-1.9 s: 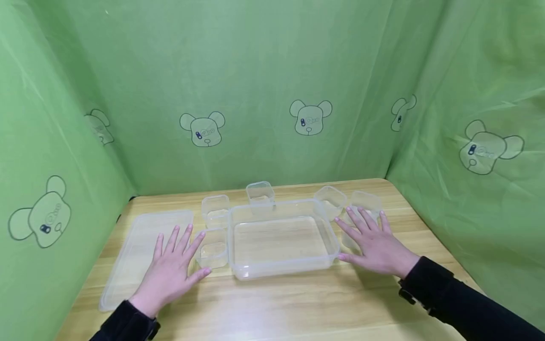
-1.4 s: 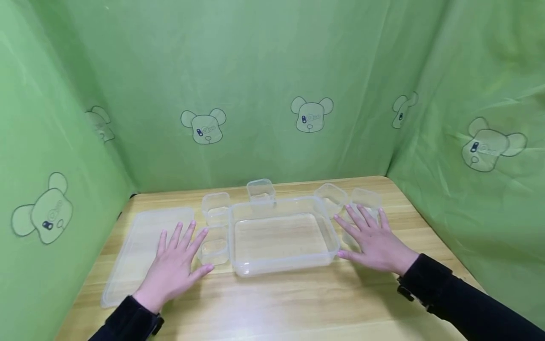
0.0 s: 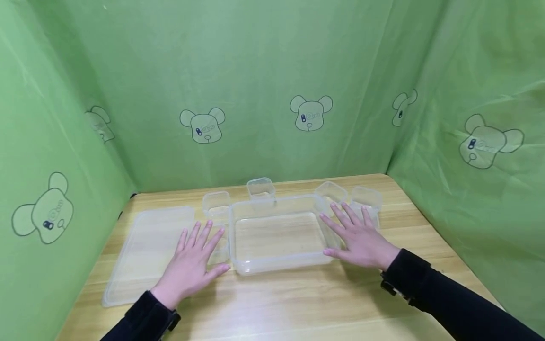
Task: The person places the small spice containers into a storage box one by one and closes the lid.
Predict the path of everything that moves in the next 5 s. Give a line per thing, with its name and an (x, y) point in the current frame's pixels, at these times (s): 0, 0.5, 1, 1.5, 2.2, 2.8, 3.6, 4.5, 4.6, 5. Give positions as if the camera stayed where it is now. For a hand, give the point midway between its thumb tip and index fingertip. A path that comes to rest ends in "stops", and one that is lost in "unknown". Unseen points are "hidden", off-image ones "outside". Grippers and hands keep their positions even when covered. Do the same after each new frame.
left hand: (239, 245) (246, 246) (255, 250) (262, 250) (270, 254) (273, 259) (272, 259) stops
right hand: (335, 232) (331, 232) (329, 234) (324, 236) unknown

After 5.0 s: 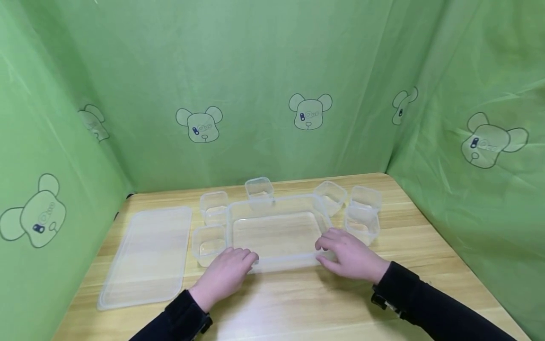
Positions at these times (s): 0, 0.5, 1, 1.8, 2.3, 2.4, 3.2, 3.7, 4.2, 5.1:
small clear plastic container: (362, 224) (362, 224) (362, 224) (362, 224) (362, 224) (362, 224) (359, 225) (358, 224) (356, 215) (341, 206)
right hand: (330, 253) (334, 242) (345, 224) (361, 220) (363, 224) (363, 225) (364, 230) (365, 227) (364, 219) (348, 210)

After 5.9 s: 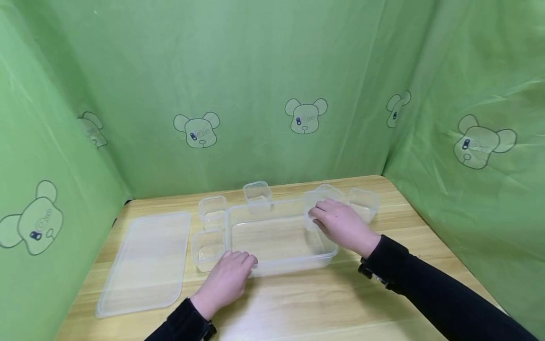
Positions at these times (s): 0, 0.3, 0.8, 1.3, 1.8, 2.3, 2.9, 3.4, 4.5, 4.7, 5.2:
small clear plastic container: (319, 211) (314, 212) (309, 216) (306, 220) (307, 227) (308, 227) (306, 225) (305, 221) stops
right hand: (326, 218) (320, 219) (316, 223) (313, 227) (315, 233) (318, 234) (319, 231) (318, 228) stops

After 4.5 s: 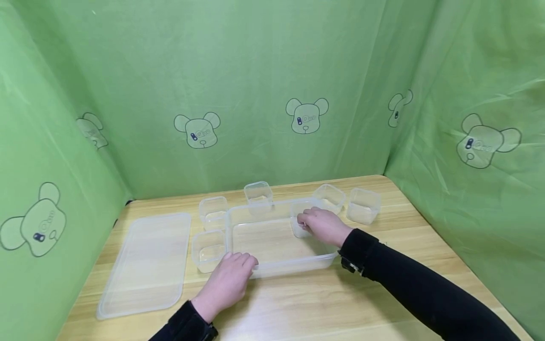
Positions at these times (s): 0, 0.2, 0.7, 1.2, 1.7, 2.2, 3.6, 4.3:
right hand: (318, 225) (318, 226) (316, 228) (315, 224) (325, 214) (343, 206) (369, 204) (370, 207)

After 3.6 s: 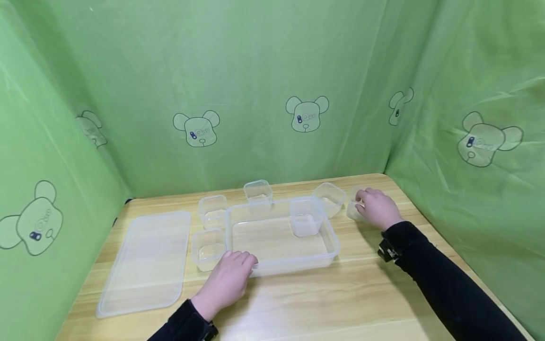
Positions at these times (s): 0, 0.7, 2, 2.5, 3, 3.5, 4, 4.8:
small clear plastic container: (362, 206) (362, 206) (357, 201) (347, 201) (331, 209) (315, 219) (308, 227) (308, 233)
right hand: (369, 203) (370, 206) (367, 202) (357, 204) (345, 213) (330, 226) (323, 237) (321, 242)

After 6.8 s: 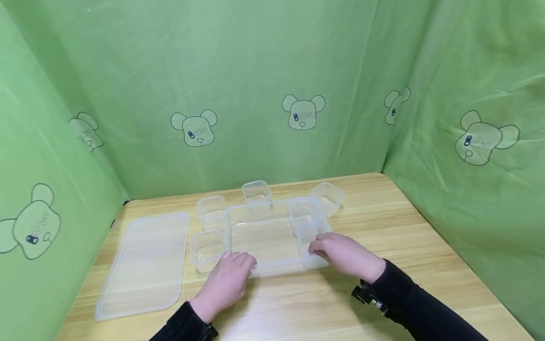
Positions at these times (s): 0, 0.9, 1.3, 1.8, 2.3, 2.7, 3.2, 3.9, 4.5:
right hand: (325, 253) (326, 253) (326, 252) (328, 241) (336, 224) (341, 215) (345, 205) (340, 203) (340, 208)

